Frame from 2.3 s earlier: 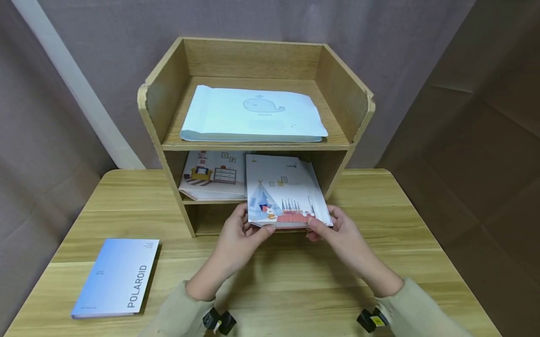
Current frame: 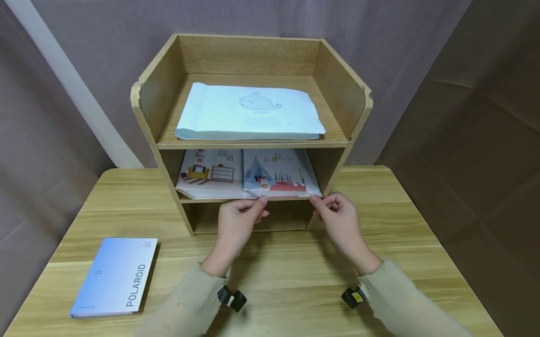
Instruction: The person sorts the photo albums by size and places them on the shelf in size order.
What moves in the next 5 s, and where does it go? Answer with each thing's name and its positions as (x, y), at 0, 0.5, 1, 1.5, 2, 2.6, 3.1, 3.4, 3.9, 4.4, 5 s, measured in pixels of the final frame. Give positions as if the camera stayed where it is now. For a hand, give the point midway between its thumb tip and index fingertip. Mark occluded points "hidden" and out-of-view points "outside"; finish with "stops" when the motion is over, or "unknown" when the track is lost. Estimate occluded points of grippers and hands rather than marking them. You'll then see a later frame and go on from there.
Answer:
small blue Polaroid photo album: (116, 275) (116, 275) (116, 275) (116, 275) (116, 275) (116, 275) (116, 275) (119, 276) (142, 278) (155, 279) (195, 282)
left hand: (275, 201) (276, 213) (263, 235) (240, 248) (216, 251) (172, 247) (144, 250) (138, 254) (148, 258) (158, 258) (180, 261)
right hand: (324, 201) (314, 215) (295, 230) (279, 238) (255, 245) (218, 253) (198, 253) (189, 257) (182, 263) (183, 265) (215, 260)

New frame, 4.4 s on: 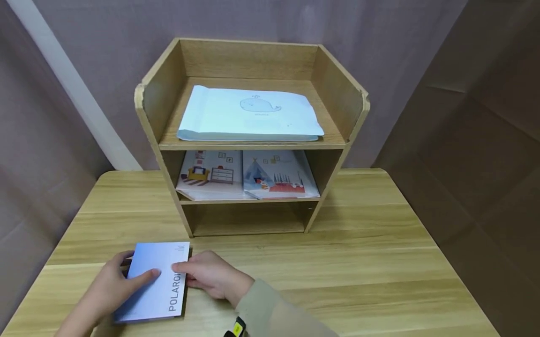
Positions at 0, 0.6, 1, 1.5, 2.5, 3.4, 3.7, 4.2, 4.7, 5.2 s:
small blue Polaroid photo album: (154, 280) (195, 283) (226, 277) (254, 261) (254, 248) (237, 236) (238, 235) (230, 227) (227, 221) (222, 217)
left hand: (156, 260) (179, 263) (213, 255) (243, 264) (244, 259) (227, 250) (226, 255) (218, 247) (213, 243) (207, 239)
right hand: (183, 267) (214, 261) (248, 256) (278, 245) (277, 241) (265, 260) (264, 259) (258, 252) (256, 245) (251, 238)

